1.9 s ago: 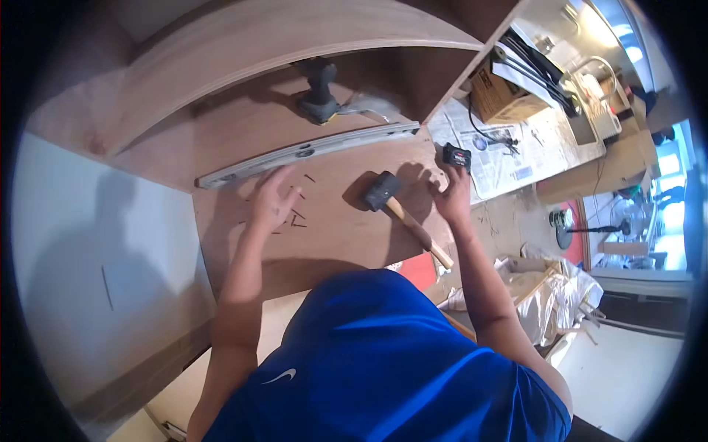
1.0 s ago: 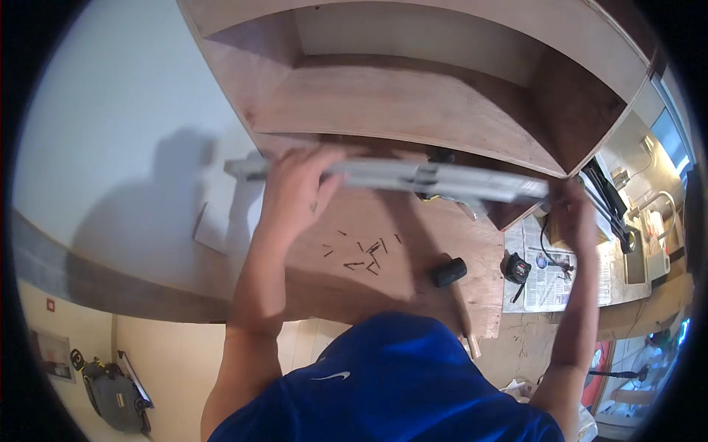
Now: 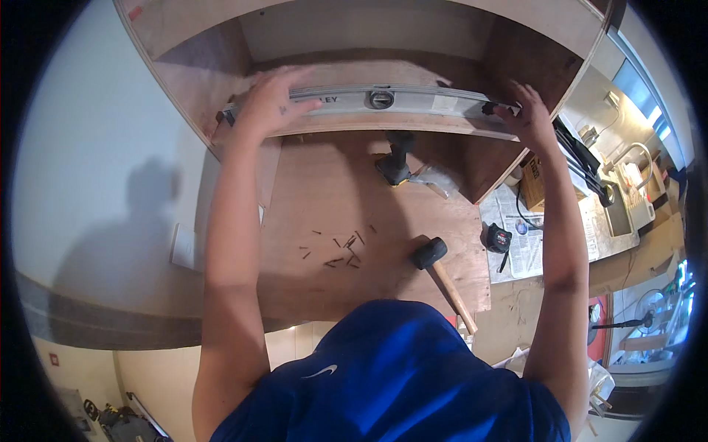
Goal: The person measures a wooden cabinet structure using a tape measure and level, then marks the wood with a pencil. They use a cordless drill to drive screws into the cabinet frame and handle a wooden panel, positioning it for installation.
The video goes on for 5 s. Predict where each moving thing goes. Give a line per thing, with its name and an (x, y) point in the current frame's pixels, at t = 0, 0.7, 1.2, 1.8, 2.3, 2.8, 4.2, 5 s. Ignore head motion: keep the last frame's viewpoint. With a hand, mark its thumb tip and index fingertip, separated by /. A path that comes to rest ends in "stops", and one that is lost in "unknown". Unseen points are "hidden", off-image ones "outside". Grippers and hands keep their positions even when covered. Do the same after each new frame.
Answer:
black tape measure with green blade: (498, 239) (498, 239) (498, 239) (493, 238) (475, 275) (536, 297) (597, 201) (597, 198)
left hand: (316, 98)/(308, 70) (248, 136)/(235, 113) (272, 173)/(264, 152) (371, 250)/(375, 229) (452, 263)/(451, 240) (504, 281)/(507, 270) (521, 127)/(510, 127) (523, 128)/(512, 129)
right hand: (503, 104)/(509, 82) (513, 168)/(523, 152) (453, 253)/(459, 244) (483, 254)/(497, 227) (459, 290)/(463, 236) (506, 314)/(527, 259) (591, 199)/(612, 179) (589, 194)/(608, 176)

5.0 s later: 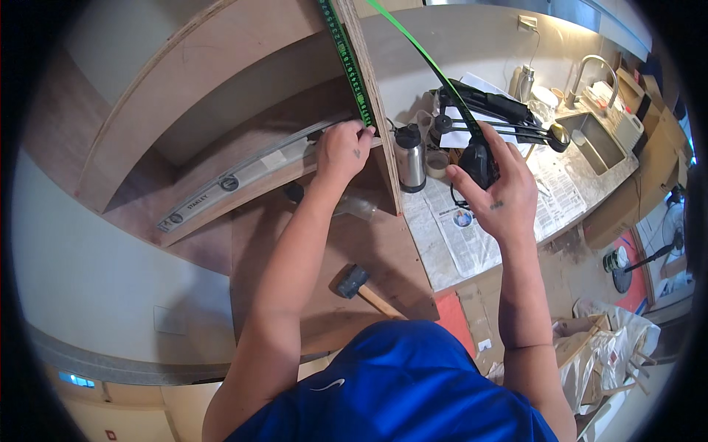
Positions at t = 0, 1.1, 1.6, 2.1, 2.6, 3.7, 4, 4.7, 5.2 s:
black tape measure with green blade: (477, 165) (482, 167) (264, 235) (227, 231) (222, 227) (223, 225) stops
left hand: (372, 129)/(364, 135) (363, 138)/(364, 138) (165, 245)/(167, 248) (162, 237)/(163, 243) (163, 237)/(163, 241) stops
right hand: (452, 169)/(485, 126) (456, 175)/(481, 126) (253, 257)/(242, 205) (206, 254)/(201, 211) (201, 252)/(196, 208) (203, 249)/(199, 207) (203, 250)/(200, 206) stops

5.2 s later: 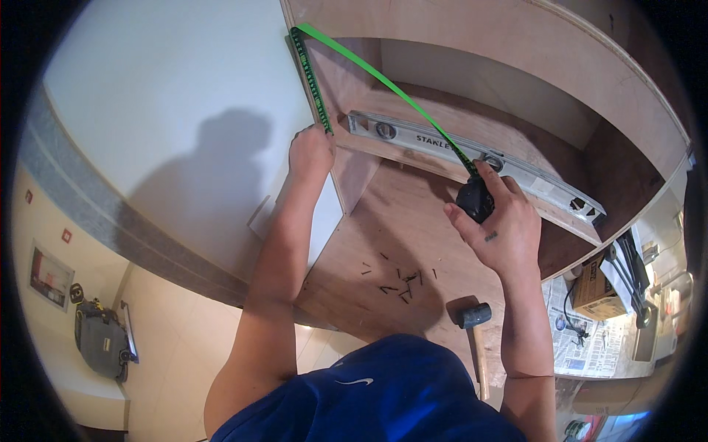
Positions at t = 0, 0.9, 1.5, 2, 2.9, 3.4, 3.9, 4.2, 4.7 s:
black tape measure with green blade: (476, 200) (485, 206) (489, 201) (502, 228) (614, 361) (617, 349) stops
left hand: (330, 136)/(322, 138) (329, 135)/(323, 137) (330, 134)/(324, 136) (343, 135)/(338, 137) (595, 228)/(585, 223) stops
right hand: (456, 211)/(484, 168) (463, 216)/(494, 174) (465, 211)/(495, 166) (489, 243)/(520, 195) (613, 361)/(638, 345) (617, 352)/(641, 333) stops

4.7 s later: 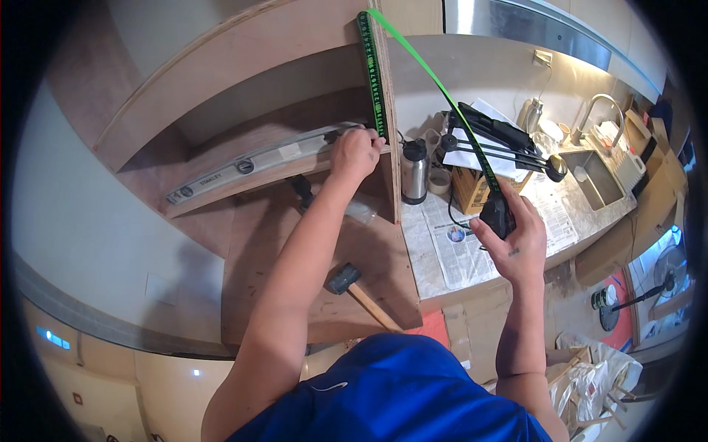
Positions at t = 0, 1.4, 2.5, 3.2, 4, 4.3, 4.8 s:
black tape measure with green blade: (498, 217) (526, 227) (416, 325) (301, 318) (387, 255) (395, 254) (306, 289)
left hand: (383, 140)/(373, 142) (378, 155)/(374, 157) (200, 268)/(201, 264) (282, 301)/(282, 283) (239, 307)/(240, 303) (235, 294)/(236, 289) (271, 293)/(274, 277)
right hand: (473, 223)/(501, 179) (518, 234)/(532, 193) (426, 324)/(415, 311) (295, 314)/(293, 296) (378, 268)/(391, 236) (391, 266)/(397, 236) (311, 304)/(298, 255)

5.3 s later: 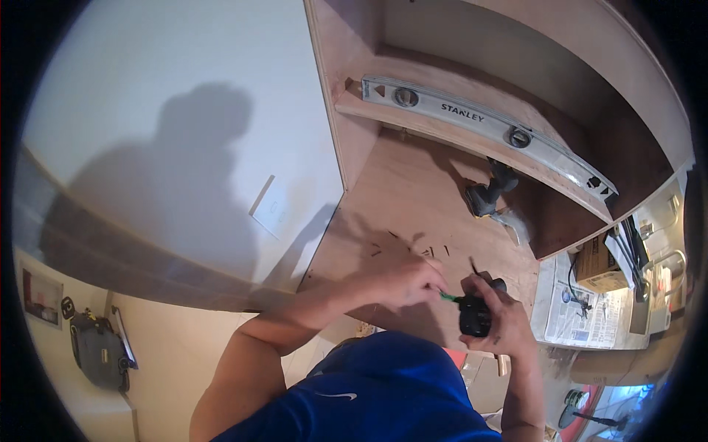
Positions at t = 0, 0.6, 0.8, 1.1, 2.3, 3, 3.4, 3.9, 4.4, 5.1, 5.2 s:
black tape measure with green blade: (476, 314) (607, 288) (637, 289) (635, 265) (527, 170) (534, 181) (543, 195) (552, 201) (552, 201) (548, 198) (546, 198)
left hand: (436, 291)/(438, 283) (309, 192)/(307, 186) (290, 189)/(289, 181) (321, 166)/(316, 165) (334, 97)/(327, 97) stops
right hand: (468, 336)/(479, 277) (597, 302)/(614, 264) (622, 293)/(642, 264) (619, 275)/(643, 236) (514, 178)/(537, 132) (522, 191)/(546, 141) (530, 205)/(553, 156) (537, 211)/(560, 164) stops

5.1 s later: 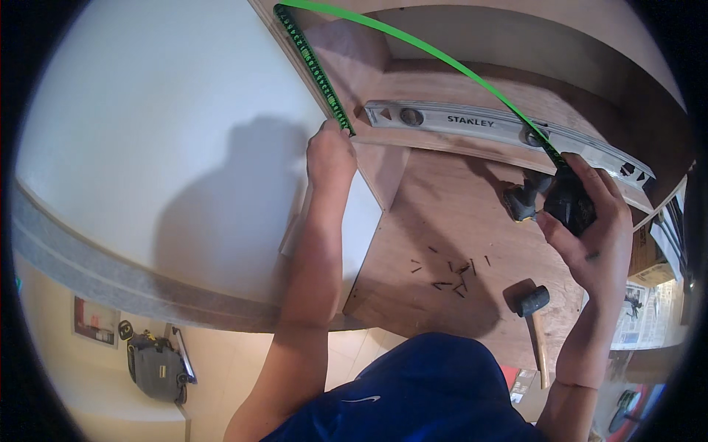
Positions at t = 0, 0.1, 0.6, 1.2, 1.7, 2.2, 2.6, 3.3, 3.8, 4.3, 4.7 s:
black tape measure with green blade: (570, 202) (568, 202) (566, 202) (581, 238) hidden hidden hidden hidden hidden hidden hidden
left hand: (345, 130)/(339, 134) (344, 130)/(338, 134) (345, 131)/(340, 134) (357, 127)/(352, 129) (644, 194)/(635, 191) stops
right hand: (551, 221)/(573, 158) (549, 221)/(572, 159) (549, 223)/(572, 160) (569, 260)/(602, 201) unknown

